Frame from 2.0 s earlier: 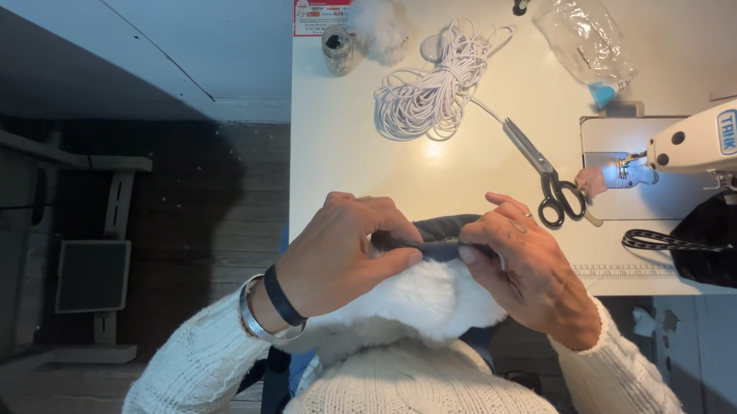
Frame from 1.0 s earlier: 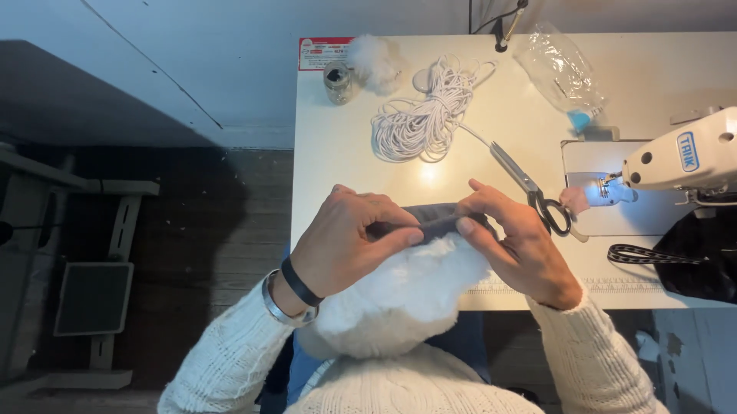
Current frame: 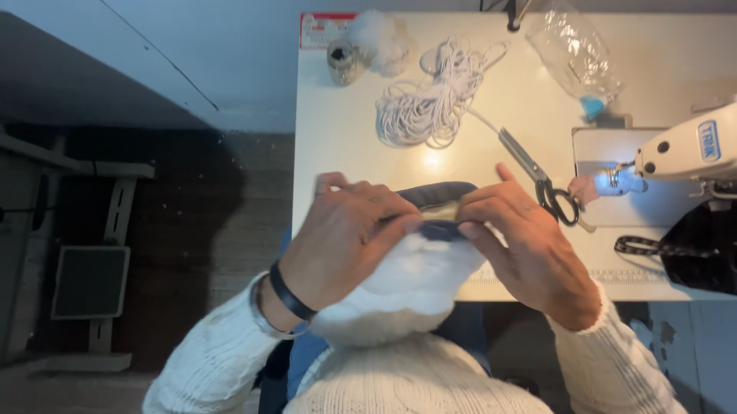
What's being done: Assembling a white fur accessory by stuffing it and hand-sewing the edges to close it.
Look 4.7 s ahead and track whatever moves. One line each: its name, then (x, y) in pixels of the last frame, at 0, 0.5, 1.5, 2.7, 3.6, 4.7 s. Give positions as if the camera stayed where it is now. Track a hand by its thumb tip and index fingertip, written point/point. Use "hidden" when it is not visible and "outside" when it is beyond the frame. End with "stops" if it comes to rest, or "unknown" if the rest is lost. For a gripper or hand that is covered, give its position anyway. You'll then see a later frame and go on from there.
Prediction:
white fur accessory with navy rim: (403, 274) (405, 287) (416, 302) (419, 295) (413, 306) (395, 286)
left hand: (412, 229)/(414, 231) (421, 254)/(421, 245) (434, 259)/(431, 259) (415, 253)/(411, 255) (425, 260)/(424, 258) (405, 240)/(406, 233)
right hand: (464, 235)/(464, 226) (476, 232)/(476, 226) (450, 251)/(450, 243) (469, 252)/(467, 237) (453, 260)/(450, 241) (448, 236)/(436, 227)

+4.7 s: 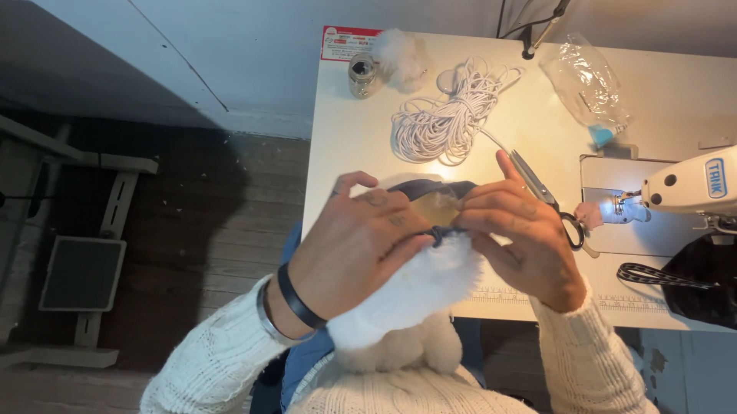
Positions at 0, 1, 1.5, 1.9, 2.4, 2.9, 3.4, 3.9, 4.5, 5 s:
white fur accessory with navy rim: (412, 285) (430, 292) (428, 300) (427, 294) (437, 291) (431, 294) (426, 293) (438, 290) (406, 289) (386, 296)
white drawstring cord with metal stopper: hidden hidden hidden hidden hidden hidden (447, 226) (408, 231) (371, 207) (346, 233)
left hand: (428, 240)/(428, 233) (443, 232)/(438, 225) (446, 253)/(441, 251) (429, 244)/(421, 246) (444, 228)/(444, 216) (443, 243)/(442, 238) (435, 242)/(448, 225) (371, 219)/(362, 216) (359, 190)/(356, 193) (326, 209)/(332, 213)
right hand: (467, 239)/(457, 230) (486, 224)/(489, 220) (473, 246)/(474, 234) (501, 235)/(501, 226) (489, 220)/(487, 202) (483, 233)/(487, 219) (474, 240)/(490, 228) (498, 262)/(501, 235) (502, 235)/(486, 198) (424, 320)/(411, 264)

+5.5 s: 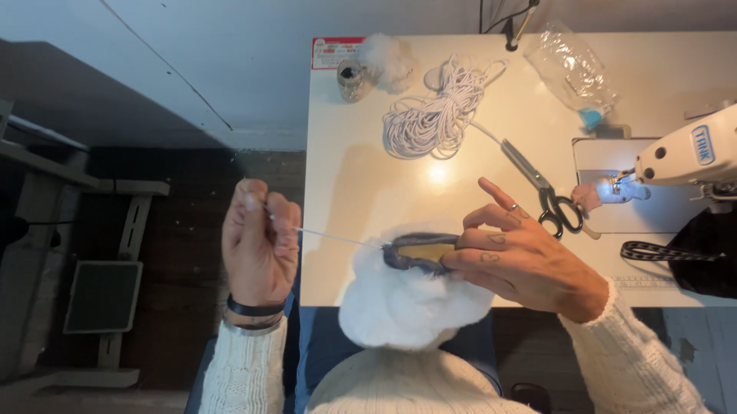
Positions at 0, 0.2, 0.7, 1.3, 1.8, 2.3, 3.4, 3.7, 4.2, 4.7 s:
white fur accessory with navy rim: (409, 290) (406, 287) (420, 298) (428, 310) (431, 313) (429, 311) (422, 296) (425, 296) (428, 308) (439, 309)
white drawstring cord with metal stopper: (322, 235) (344, 238) (369, 266) (403, 303) (417, 317) (412, 302) hidden hidden hidden hidden
left hand: (253, 199)/(265, 192) (295, 205)/(301, 204) (396, 257)/(397, 247) (424, 315)/(427, 284) (414, 312)/(425, 302) (420, 298)/(421, 293) (403, 275)/(415, 271) (410, 279)/(423, 271) (437, 290)/(444, 266) (429, 295)/(446, 281)
right hand: (456, 275)/(447, 262) (448, 273)/(435, 255) (450, 288)/(443, 269) (445, 302)/(435, 280) (443, 308)/(433, 291) (449, 295)/(443, 285) (463, 280)/(452, 264) (463, 278)/(456, 261) (441, 303)/(446, 258) (453, 290)/(452, 282)

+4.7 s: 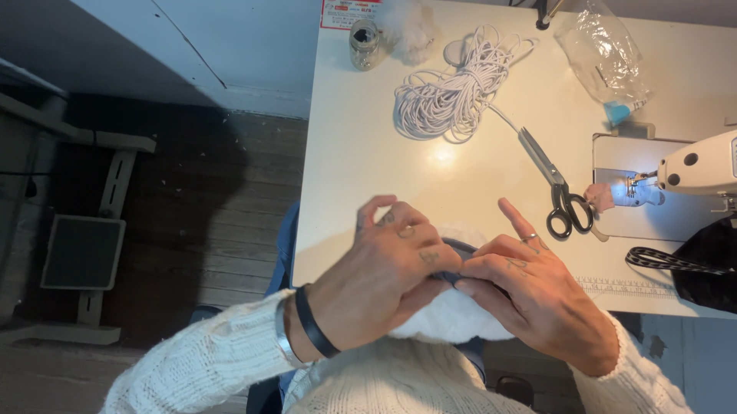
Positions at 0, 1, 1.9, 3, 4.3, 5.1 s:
white fur accessory with navy rim: (447, 308) (443, 307) (458, 322) (480, 337) (468, 335) (464, 331)
white drawstring cord with metal stopper: hidden (430, 269) (480, 286) (496, 308) (489, 310) (480, 292)
left hand: (437, 293)/(458, 280) (431, 287)/(434, 258) (453, 296)/(469, 277) (478, 320)/(491, 306) (465, 316)/(489, 300) (468, 294)/(475, 283)
right hand: (462, 290)/(463, 280) (472, 302)/(472, 292) (486, 319)/(490, 303) (490, 327)/(497, 316) (485, 323)/(485, 313) (492, 316)/(490, 298)

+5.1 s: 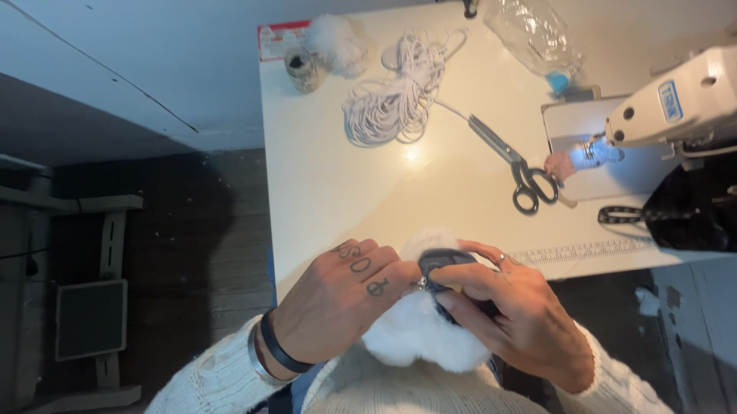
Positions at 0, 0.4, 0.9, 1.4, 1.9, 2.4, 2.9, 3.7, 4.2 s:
white fur accessory with navy rim: (420, 322) (403, 309) (402, 321) (418, 355) (524, 334) (565, 401) outside outside outside
white drawstring cord with metal stopper: (421, 282) (385, 253) (390, 280) (369, 336) (294, 362) (238, 274) (213, 237) hidden hidden
left hand: (412, 286)/(414, 275) (367, 252)/(366, 241) (395, 289)/(389, 284) (361, 322)/(367, 357) (190, 331)/(201, 327) unknown
right hand: (445, 302)/(438, 286) (440, 306)/(436, 286) (425, 309)/(421, 293) (455, 377)/(451, 342) (611, 327)/(605, 320) (687, 396)/(666, 367) (636, 399)/(614, 390) outside outside

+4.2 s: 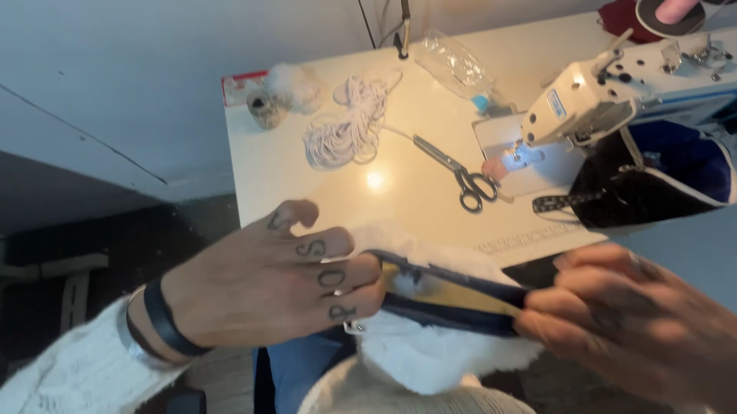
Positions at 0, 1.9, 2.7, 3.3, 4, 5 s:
white fur accessory with navy rim: (435, 328) (360, 271) stops
white drawstring cord with metal stopper: hidden (393, 186) (393, 186) (399, 161) (402, 210) (328, 237)
black zippered pouch with wrist strap: (651, 178) outside (431, 91) stops
left hand: (340, 288)/(364, 272) (232, 309)/(210, 296) (325, 100)/(321, 80) (324, 241)/(331, 220) (391, 230)/(389, 226) (346, 216)/(346, 216)
right hand: (551, 332)/(527, 322) outside (472, 94)/(456, 87) (421, 212)/(416, 208) (438, 223)/(438, 216) (362, 222)/(355, 217)

